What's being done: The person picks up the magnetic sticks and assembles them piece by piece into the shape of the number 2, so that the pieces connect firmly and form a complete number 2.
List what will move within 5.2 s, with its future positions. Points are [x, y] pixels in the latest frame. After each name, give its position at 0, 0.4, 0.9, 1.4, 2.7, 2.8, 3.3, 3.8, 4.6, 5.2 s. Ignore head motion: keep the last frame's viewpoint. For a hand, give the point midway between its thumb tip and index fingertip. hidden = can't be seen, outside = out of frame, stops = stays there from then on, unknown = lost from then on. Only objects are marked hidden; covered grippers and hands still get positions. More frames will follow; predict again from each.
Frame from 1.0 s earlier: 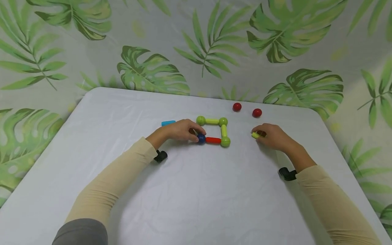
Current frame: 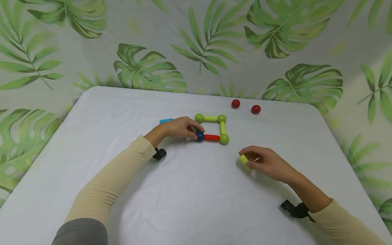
lime green magnetic stick: [246, 163] [238, 164] [237, 165] [224, 165] [205, 150] [206, 150] [205, 148] [203, 148] [200, 148] [199, 148]
right hand: [245, 159] [238, 160] [236, 161] [223, 161] [207, 147] [207, 146] [206, 145] [205, 145] [203, 146] [202, 146]

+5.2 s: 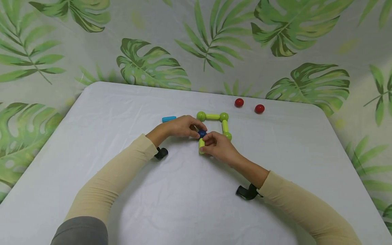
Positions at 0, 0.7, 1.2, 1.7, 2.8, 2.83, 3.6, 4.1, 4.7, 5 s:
red magnetic ball: [260, 109] [260, 109] [260, 109] [260, 109] [259, 108] [260, 108] [262, 111] [264, 112] [274, 112] [286, 125]
right hand: [204, 144] [205, 144] [226, 139] [260, 118] [261, 108] [261, 109] [261, 111] [263, 112] [274, 113] [283, 125]

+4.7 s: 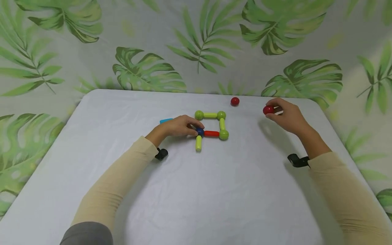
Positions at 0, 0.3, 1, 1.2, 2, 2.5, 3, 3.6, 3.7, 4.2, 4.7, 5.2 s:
red magnetic ball: [268, 110] [280, 122] [263, 142] [251, 146] [207, 157] [203, 156] [199, 155] stops
right hand: [268, 111] [278, 122] [263, 144] [252, 148] [208, 157] [205, 156] [203, 155] [201, 155] unknown

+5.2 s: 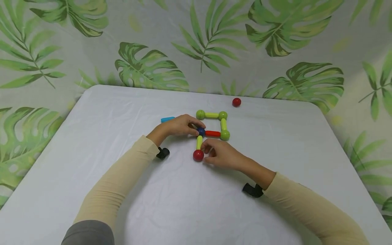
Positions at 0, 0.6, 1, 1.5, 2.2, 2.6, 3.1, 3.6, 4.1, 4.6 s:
left hand: [204, 131] [204, 131] [204, 131] [202, 129] [198, 127] [171, 118] [153, 123] [160, 117] [171, 116] [174, 121]
right hand: [205, 155] [228, 133] [227, 134] [224, 134] stops

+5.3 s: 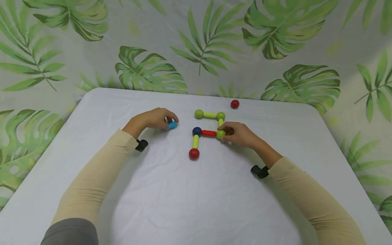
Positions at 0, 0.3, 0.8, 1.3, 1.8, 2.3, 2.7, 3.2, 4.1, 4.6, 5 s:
light blue magnetic stick: [172, 125] [180, 129] [188, 137] [204, 142] [210, 149] [210, 153] [209, 153] stops
left hand: [177, 126] [184, 130] [193, 138] [208, 142] [214, 149] [214, 152] [215, 153] [214, 149] [192, 151] [199, 155] [198, 154]

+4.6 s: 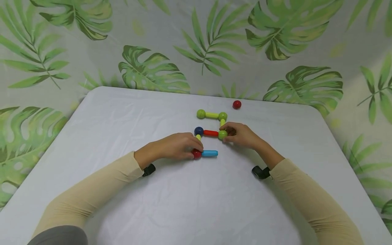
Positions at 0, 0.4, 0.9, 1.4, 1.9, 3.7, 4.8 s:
red magnetic ball: [237, 105] [237, 105] [237, 105] [237, 105] [237, 105] [241, 109] [275, 140]
right hand: [224, 135] [223, 135] [225, 134] [224, 133] [226, 129] [242, 110] [273, 143]

